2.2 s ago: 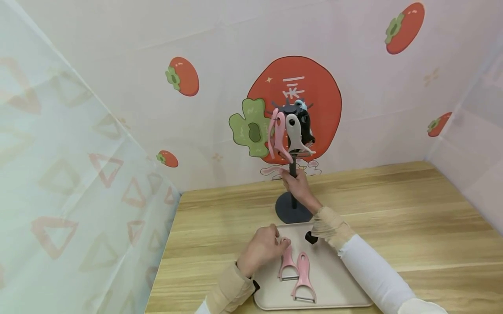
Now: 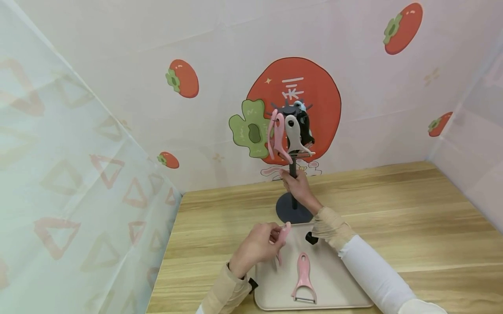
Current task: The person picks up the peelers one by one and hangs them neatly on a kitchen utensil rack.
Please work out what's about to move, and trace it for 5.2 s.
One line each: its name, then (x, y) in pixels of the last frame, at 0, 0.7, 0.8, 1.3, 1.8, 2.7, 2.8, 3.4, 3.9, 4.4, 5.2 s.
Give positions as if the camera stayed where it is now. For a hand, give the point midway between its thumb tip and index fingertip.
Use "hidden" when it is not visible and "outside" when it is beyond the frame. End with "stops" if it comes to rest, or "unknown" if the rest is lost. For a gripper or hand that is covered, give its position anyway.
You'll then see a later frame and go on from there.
pink peeler: (281, 242) (277, 222) (275, 218) (266, 199) (260, 174) (258, 138) (258, 136) (263, 124) (266, 119) (268, 116) (272, 121)
left hand: (282, 240) (276, 216) (274, 213) (266, 194) (257, 170) (255, 134) (255, 133) (261, 121) (264, 115) (267, 112) (270, 119)

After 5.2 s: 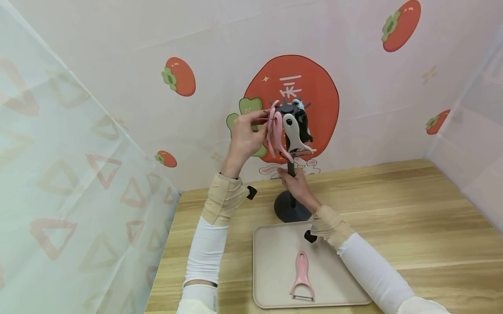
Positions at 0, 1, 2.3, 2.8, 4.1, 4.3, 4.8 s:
pink peeler: (302, 277) (302, 277) (302, 277) (302, 277) (301, 274) (300, 272) (296, 257)
left hand: (268, 118) (264, 125) (282, 216) (294, 250) (297, 273) (294, 271) (290, 258)

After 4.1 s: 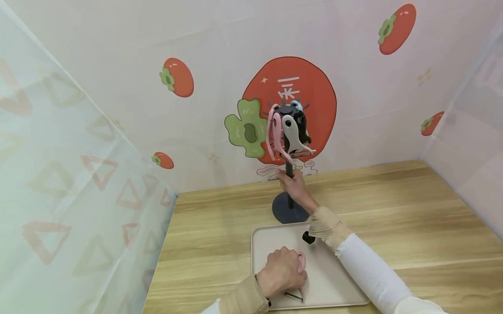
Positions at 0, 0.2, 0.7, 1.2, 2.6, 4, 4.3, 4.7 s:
pink peeler: (299, 275) (299, 273) (294, 258) (287, 240) (259, 163) (267, 115) (270, 110) (274, 108)
left hand: (295, 273) (292, 271) (288, 258) (284, 242) (255, 161) (264, 114) (266, 110) (271, 110)

